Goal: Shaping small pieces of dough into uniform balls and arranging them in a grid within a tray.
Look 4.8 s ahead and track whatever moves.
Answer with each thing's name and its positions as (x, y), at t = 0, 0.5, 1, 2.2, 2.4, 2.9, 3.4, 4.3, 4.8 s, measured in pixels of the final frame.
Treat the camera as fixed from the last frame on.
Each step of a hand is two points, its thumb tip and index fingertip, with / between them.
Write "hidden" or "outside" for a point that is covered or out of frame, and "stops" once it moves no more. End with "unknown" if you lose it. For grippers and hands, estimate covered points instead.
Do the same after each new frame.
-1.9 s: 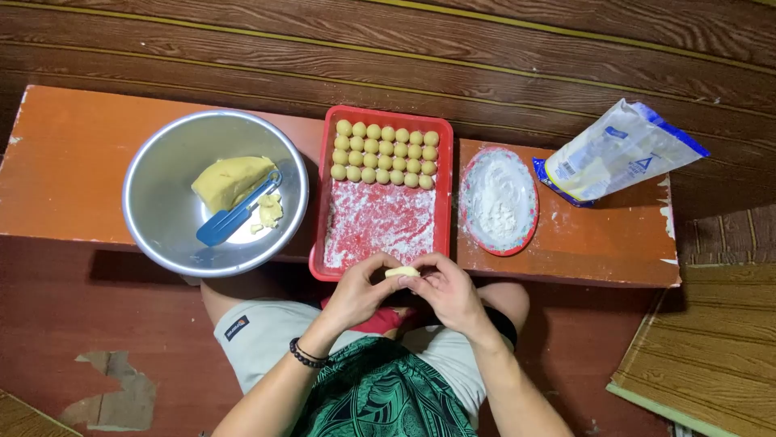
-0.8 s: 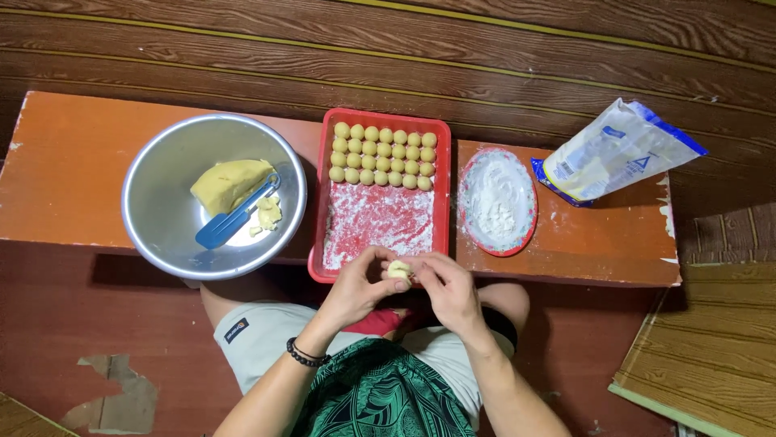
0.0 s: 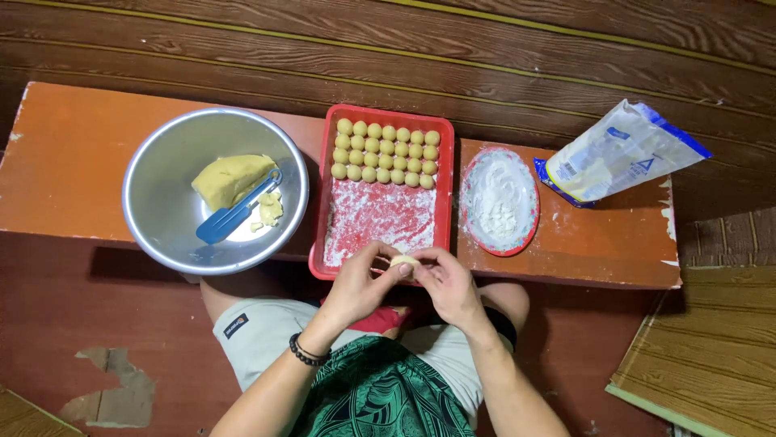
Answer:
small piece of pale yellow dough: (404, 262) (405, 260) (409, 265) (414, 272) (417, 280) (420, 294) (421, 279) (417, 273) (413, 274)
left hand: (409, 269)/(400, 259) (406, 268)/(403, 255) (406, 271)/(404, 255) (427, 287)/(435, 275) (430, 290)/(432, 293) (437, 311)/(429, 318) (426, 297)/(438, 288) (410, 254)/(433, 274) (410, 252)/(429, 260)
right hand: (414, 267)/(412, 252) (414, 265)/(411, 252) (417, 273)/(412, 254) (421, 273)/(421, 253) (422, 279)/(422, 266) (423, 294)/(417, 283) (432, 269)/(430, 257) (421, 253)/(421, 225) (412, 269)/(410, 257)

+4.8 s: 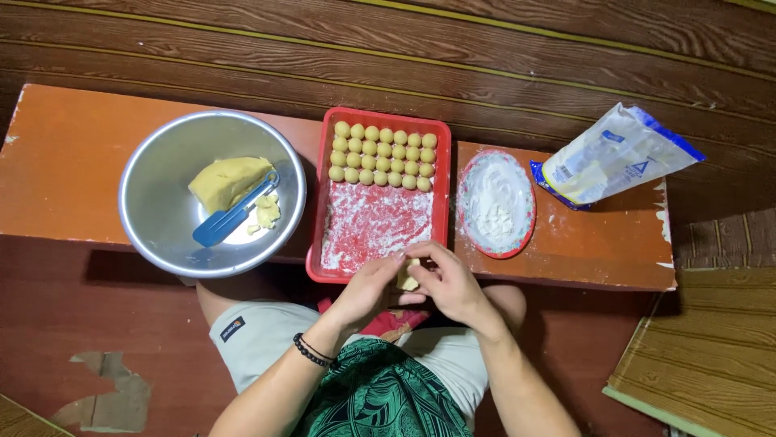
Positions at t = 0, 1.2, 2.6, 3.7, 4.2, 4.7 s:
left hand: (405, 253)/(424, 260) (417, 264)/(420, 250) (349, 226)/(402, 197) (343, 266)/(420, 214) (336, 232)/(391, 197) (363, 265)/(319, 242)
right hand: (407, 270)/(405, 258) (409, 278)/(403, 241) (331, 364)/(340, 259) (343, 330)/(343, 244) (322, 346)/(314, 268) (327, 308)/(322, 226)

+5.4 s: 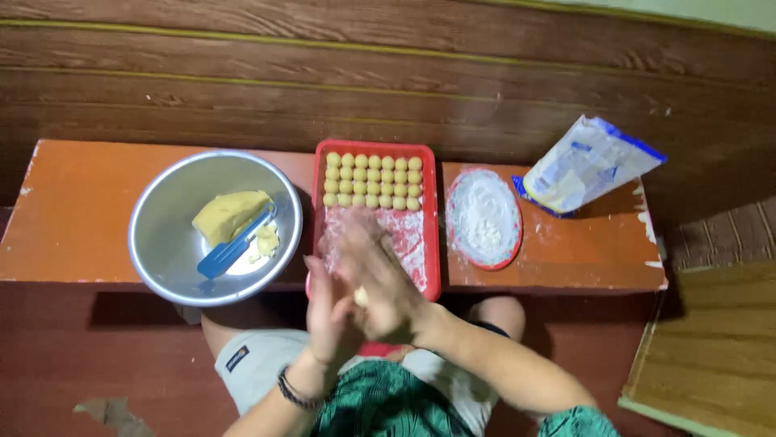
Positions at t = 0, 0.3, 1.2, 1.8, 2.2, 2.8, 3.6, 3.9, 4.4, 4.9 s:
small piece of pale yellow dough: (360, 296) hidden hidden hidden hidden (387, 282) (396, 264) stops
left hand: (337, 251)/(370, 241) (385, 283)/(390, 257) (366, 216)/(403, 223) (381, 247)/(370, 213) (374, 253)/(394, 235) (389, 218)/(402, 226) (406, 271)/(408, 250) (409, 276)/(409, 256) (408, 271)/(411, 264) (403, 274)/(402, 259)
right hand: (318, 342)/(307, 247) (342, 312)/(341, 224) (345, 275)/(351, 209) (329, 309)/(329, 248) (350, 304)/(349, 236) (366, 287)/(366, 244) (402, 279)/(396, 249) (406, 279)/(397, 255) (401, 283)/(392, 259) (398, 284)/(401, 256)

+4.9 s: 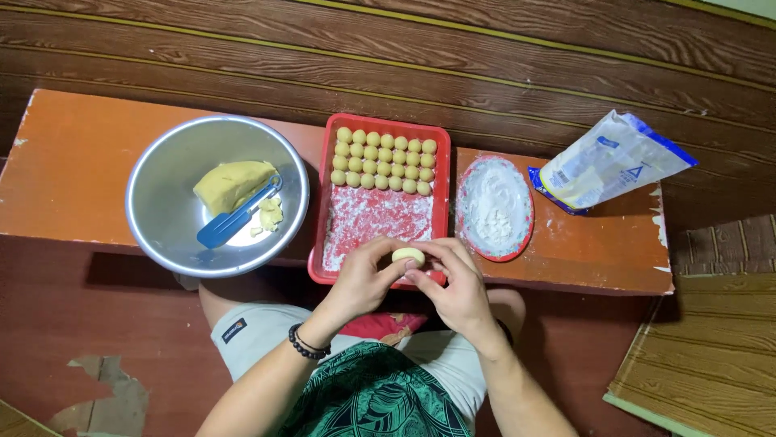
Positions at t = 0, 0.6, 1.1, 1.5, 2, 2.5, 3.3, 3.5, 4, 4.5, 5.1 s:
small piece of pale yellow dough: (409, 256) (409, 254) (408, 258) (410, 256) (407, 255) (400, 254) (411, 257) (409, 254) (407, 251) (418, 226) (406, 242)
left hand: (416, 262)/(415, 247) (410, 261)/(413, 256) (409, 260)/(410, 247) (405, 259)/(409, 243) (402, 254)/(406, 243) (405, 260)/(405, 245) (400, 260)/(406, 242) (394, 256)/(399, 239) (385, 255)/(386, 234) (396, 247)/(394, 222) (398, 254)/(389, 218)
right hand: (409, 273)/(415, 244) (417, 264)/(415, 243) (420, 266)/(417, 248) (417, 264)/(416, 245) (413, 264)/(414, 245) (410, 268)/(412, 249) (417, 257)/(417, 243) (419, 258)/(422, 231) (428, 258)/(426, 237) (429, 239)/(438, 224) (412, 252)/(418, 227)

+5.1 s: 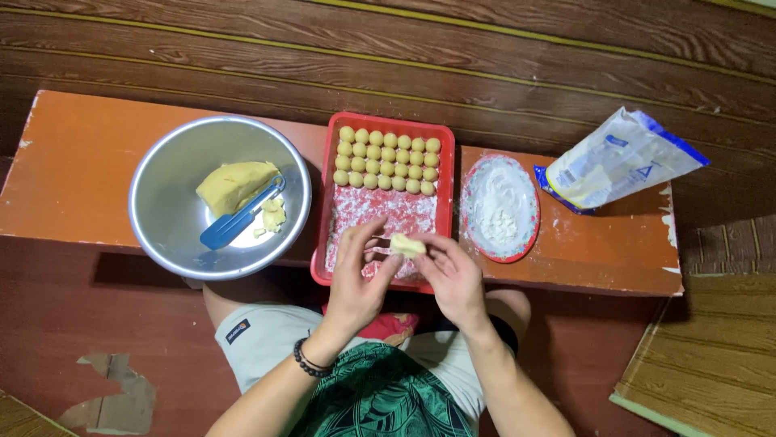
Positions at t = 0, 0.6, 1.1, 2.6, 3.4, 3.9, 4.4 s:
left hand: (398, 258)/(389, 221) (403, 259)/(404, 238) (396, 253)/(394, 236) (411, 263)/(413, 248) (397, 250)/(397, 224) (400, 256)/(396, 228) (406, 263)/(405, 245)
right hand: (413, 256)/(419, 230) (418, 262)/(419, 245) (429, 253)/(433, 233) (423, 262)/(422, 242) (422, 247)/(432, 226) (417, 252)/(420, 229) (412, 264)/(412, 242)

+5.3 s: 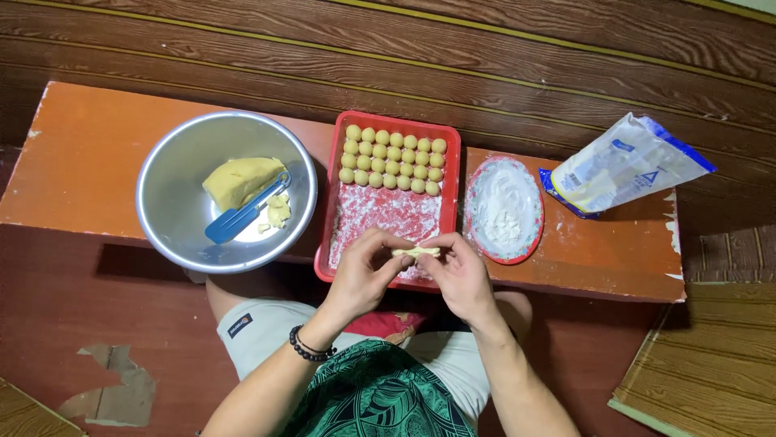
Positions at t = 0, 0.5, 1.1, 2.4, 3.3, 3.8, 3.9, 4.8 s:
small piece of pale yellow dough: (416, 251) (415, 255) (413, 252) (414, 249) (418, 249) (416, 251) (417, 253) (382, 254)
left hand: (410, 258)/(412, 243) (410, 257)/(411, 242) (405, 255)/(408, 238) (410, 254)/(405, 224) (413, 257)/(411, 239) (402, 243)/(400, 227) (407, 249)/(411, 234) (375, 221)/(404, 212)
right hand: (420, 257)/(422, 241) (426, 255)/(424, 242) (429, 253)/(424, 238) (418, 259)/(421, 236) (428, 251)/(425, 240) (429, 255)/(423, 243) (426, 255)/(420, 242) (395, 270)/(396, 243)

